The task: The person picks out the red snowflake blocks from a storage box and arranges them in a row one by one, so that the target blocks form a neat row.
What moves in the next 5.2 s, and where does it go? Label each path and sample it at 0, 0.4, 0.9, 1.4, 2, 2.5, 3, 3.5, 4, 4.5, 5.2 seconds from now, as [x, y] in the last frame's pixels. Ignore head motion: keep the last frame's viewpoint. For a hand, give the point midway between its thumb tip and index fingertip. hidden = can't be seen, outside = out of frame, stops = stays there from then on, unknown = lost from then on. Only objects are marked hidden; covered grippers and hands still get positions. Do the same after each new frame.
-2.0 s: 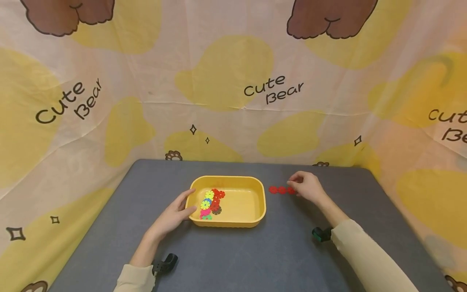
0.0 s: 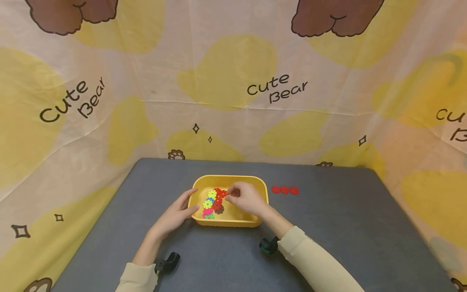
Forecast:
red snowflake block: [217, 205] [217, 205] [217, 206] [218, 205] [219, 203] [220, 200] [225, 202] [239, 200] [259, 196] [276, 192] [297, 188]
right hand: [224, 198] [216, 204] [213, 206] [213, 207] [215, 205] [217, 202] [223, 203] [236, 203] [256, 198] [273, 195] [293, 190]

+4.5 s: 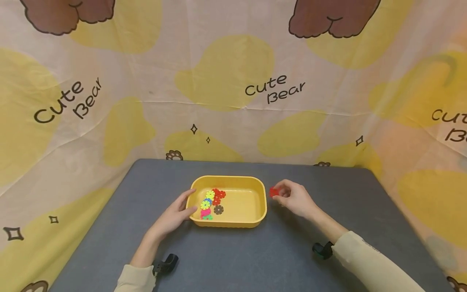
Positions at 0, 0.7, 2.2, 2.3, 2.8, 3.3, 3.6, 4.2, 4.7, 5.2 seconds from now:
red snowflake block: [274, 192] [295, 189] [302, 191] stops
right hand: [271, 196] [291, 190] [299, 190] [297, 189] [276, 188] [256, 186] [245, 186] [228, 187] [222, 191] [216, 193]

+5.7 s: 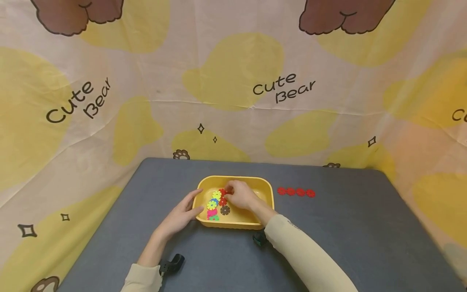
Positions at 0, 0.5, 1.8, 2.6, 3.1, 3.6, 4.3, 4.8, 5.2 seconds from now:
red snowflake block: [227, 194] [228, 194] [232, 198] [245, 196] [264, 190] [288, 188] [319, 184] [325, 192] [321, 193]
right hand: [221, 194] [222, 198] [227, 204] [240, 198] [259, 192] [284, 189] [314, 184] [318, 193] [316, 194]

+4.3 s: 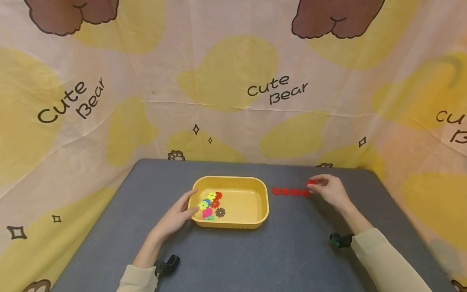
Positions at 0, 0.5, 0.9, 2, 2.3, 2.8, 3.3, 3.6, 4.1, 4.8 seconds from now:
red snowflake block: [312, 183] [318, 191] [314, 192] hidden hidden [313, 194] stops
right hand: [307, 183] [312, 192] [309, 193] [292, 182] [280, 180] [258, 181] [241, 190] [230, 195] [218, 200] [210, 207]

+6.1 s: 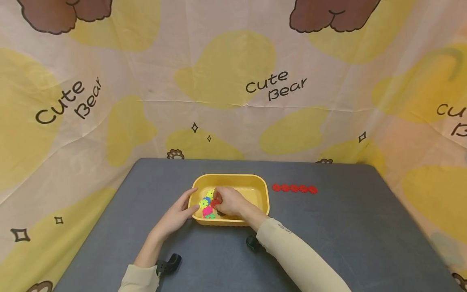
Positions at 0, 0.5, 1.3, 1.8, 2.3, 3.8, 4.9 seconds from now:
red snowflake block: [215, 202] [218, 199] [240, 196] [268, 190] [300, 187] [323, 189] [322, 191]
right hand: [211, 205] [212, 202] [236, 200] [265, 192] [298, 190] [320, 190] [277, 180]

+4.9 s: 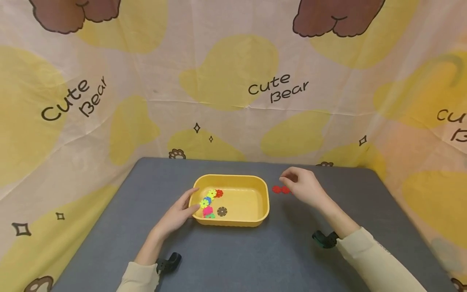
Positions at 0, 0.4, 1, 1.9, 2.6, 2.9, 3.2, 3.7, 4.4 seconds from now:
right hand: [278, 181] [254, 183] [227, 188] [214, 195] [214, 198] [217, 199] stops

